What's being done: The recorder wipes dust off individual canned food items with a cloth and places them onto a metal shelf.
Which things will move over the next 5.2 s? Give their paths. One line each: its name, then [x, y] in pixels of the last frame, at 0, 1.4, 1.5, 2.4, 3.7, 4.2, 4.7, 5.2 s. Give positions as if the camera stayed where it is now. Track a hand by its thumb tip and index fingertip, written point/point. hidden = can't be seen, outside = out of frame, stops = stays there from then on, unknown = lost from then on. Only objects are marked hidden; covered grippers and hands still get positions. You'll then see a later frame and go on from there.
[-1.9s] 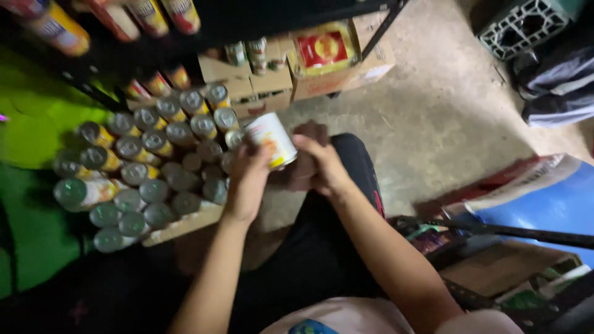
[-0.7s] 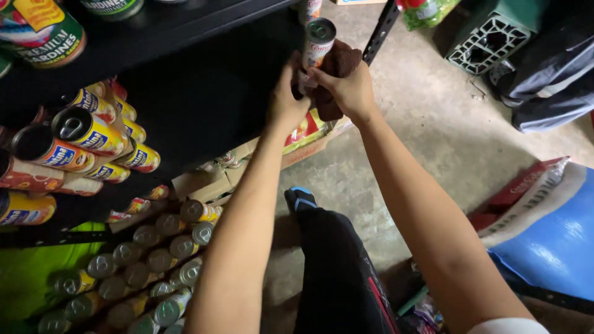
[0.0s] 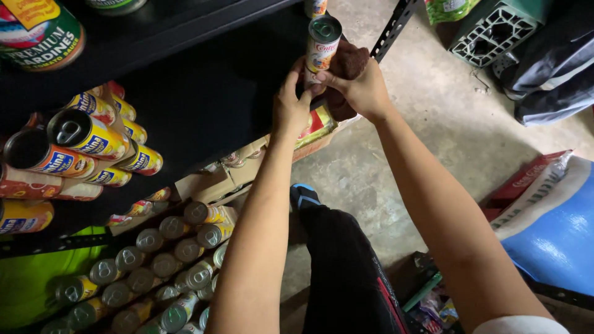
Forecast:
brown cloth: [348, 72] [295, 194] [295, 195] outside outside outside outside outside
white Century tuna can: [322, 45] [309, 43] [309, 43] hidden hidden hidden hidden hidden
white Century tuna can: outside outside outside outside [178, 306] [191, 307] [193, 294] [185, 306]
left hand: [318, 90]/[304, 61] [286, 91]/[262, 67] [263, 126]/[245, 100] outside outside/[142, 317] outside/[163, 315] outside/[166, 312] outside
right hand: [318, 78]/[320, 50] [307, 167]/[298, 169] [303, 165]/[293, 165] outside outside outside outside outside

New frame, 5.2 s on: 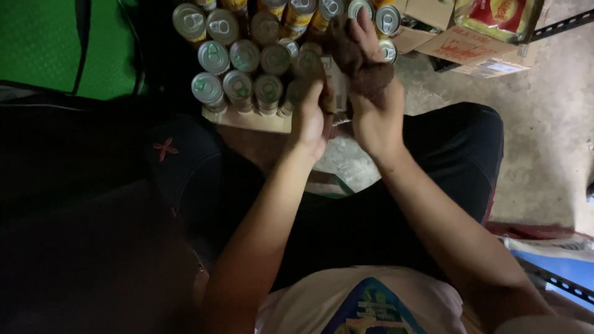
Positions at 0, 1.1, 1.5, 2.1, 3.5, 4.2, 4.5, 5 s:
brown cloth: [360, 63] [353, 73] [325, 116] [340, 117] [366, 84] [408, 93] [391, 103] [359, 84]
white Century tuna can: [335, 88] [327, 95] [309, 72] [315, 73] [313, 65] [315, 57] [335, 73] [330, 82]
left hand: [318, 83]/[334, 81] [316, 80]/[325, 83] [296, 49]/[301, 51] [293, 54]/[314, 56] [311, 68]/[327, 67] [347, 80]/[309, 33] [349, 89]/[339, 45] [336, 104]/[338, 56]
right hand: [346, 84]/[348, 27] [353, 79]/[335, 46] [334, 129]/[313, 93] [333, 121]/[337, 134] [364, 105]/[358, 61] [399, 86]/[400, 69] [374, 109]/[372, 75] [363, 86]/[355, 62]

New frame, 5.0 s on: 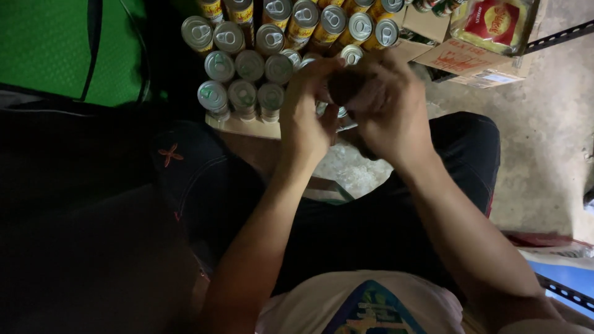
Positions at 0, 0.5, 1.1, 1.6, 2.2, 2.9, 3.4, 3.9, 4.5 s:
brown cloth: [357, 91] [379, 83] [414, 103] [403, 107] [393, 120] [565, 123] outside outside outside
white Century tuna can: [329, 89] [338, 88] [336, 77] [342, 91] [361, 100] [542, 90] outside outside outside
left hand: [335, 110]/[337, 64] [334, 111]/[333, 73] [360, 101]/[331, 59] [317, 71]/[348, 85] [338, 87]/[349, 79] [473, 119]/[480, 80] outside outside outside
right hand: [361, 92]/[353, 70] [359, 83]/[374, 72] [401, 88]/[399, 75] [379, 102]/[391, 102] [359, 111]/[368, 114] [529, 103]/[538, 107] outside outside outside

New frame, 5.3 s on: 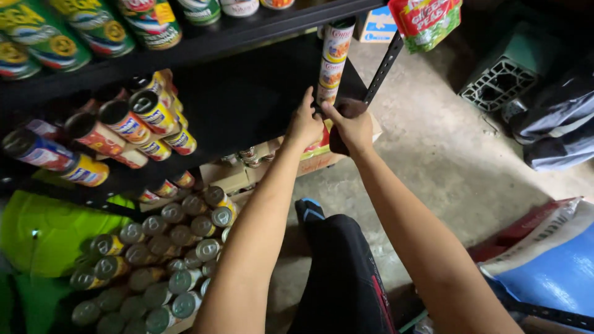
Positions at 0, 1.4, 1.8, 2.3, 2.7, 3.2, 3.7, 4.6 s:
brown cloth: [345, 121] [345, 91] [342, 87] [341, 86] [341, 88] [337, 88] [332, 93] [209, 296]
white Century tuna can: [327, 96] [332, 74] [328, 72] [328, 70] [329, 69] [327, 70] [318, 69] hidden
left hand: [317, 116]/[309, 90] [316, 106]/[315, 81] [316, 103]/[315, 77] [315, 102]/[315, 77] [314, 101]/[313, 77] [314, 103]/[314, 78] [315, 117]/[310, 91] outside
right hand: [317, 107]/[332, 105] [333, 92]/[345, 92] [329, 91]/[343, 89] [329, 91]/[341, 88] [328, 93]/[340, 90] [325, 92]/[331, 78] [318, 97]/[335, 82] [211, 277]/[226, 289]

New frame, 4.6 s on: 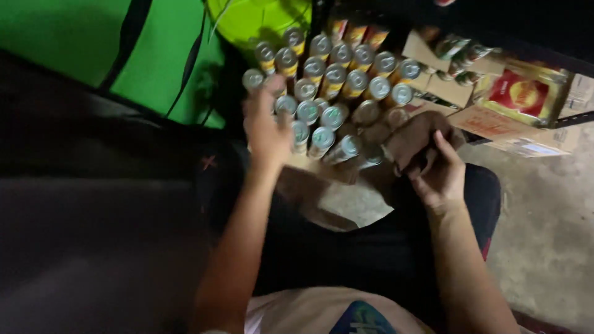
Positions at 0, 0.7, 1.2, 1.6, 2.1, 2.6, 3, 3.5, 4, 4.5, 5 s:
brown cloth: [416, 139] [397, 134] [405, 131] [402, 126] [370, 125] [356, 130] [371, 135] [371, 134] [364, 131] [358, 135] [362, 138]
white Century tuna can: hidden [236, 117] [302, 84] [375, 144] hidden hidden hidden hidden hidden hidden hidden
left hand: [287, 108]/[282, 80] [248, 122]/[226, 105] [287, 73]/[296, 70] [378, 130]/[384, 129] [357, 112]/[371, 118] [339, 112]/[353, 118] [356, 115]/[367, 128] [352, 117]/[364, 129] [355, 112]/[361, 112] [339, 106]/[364, 116] [349, 101]/[368, 110]
right hand: [440, 129]/[436, 147] [419, 122]/[394, 124] [446, 110]/[407, 124] [395, 124]/[405, 93] [370, 144]/[361, 95] [371, 164]/[354, 107] [366, 139]/[353, 131] [362, 134]/[365, 95] [363, 134]/[361, 102] [363, 149]/[353, 107] [374, 157]/[355, 112]

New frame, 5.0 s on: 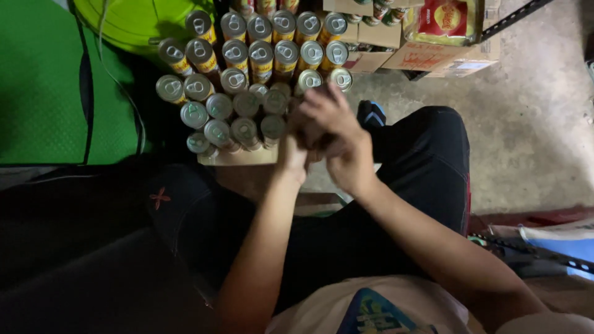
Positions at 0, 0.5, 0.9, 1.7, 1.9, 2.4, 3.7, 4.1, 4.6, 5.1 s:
brown cloth: [317, 128] [352, 121] [319, 132] [327, 128] [325, 129] [331, 145] [343, 127] [348, 110] [373, 116] [383, 120]
white Century tuna can: hidden [291, 97] [292, 95] [288, 97] [288, 100] [292, 95] [311, 108] [313, 107] [308, 99] [351, 106]
left hand: [289, 90]/[311, 91] [275, 89]/[290, 82] [273, 89]/[298, 87] [277, 98]/[288, 91] [275, 95]/[286, 94] [295, 90]/[277, 79] [313, 121]/[314, 87] [314, 116]/[321, 86] [329, 111]/[299, 74] [363, 129]/[346, 80]
right hand: [335, 143]/[301, 105] [351, 115]/[353, 115] [328, 137]/[302, 122] [310, 130]/[315, 117] [323, 138]/[313, 112] [303, 126]/[318, 140] [344, 143]/[327, 106] [331, 105]/[336, 97] [369, 96]/[364, 91] [357, 100]/[369, 107]

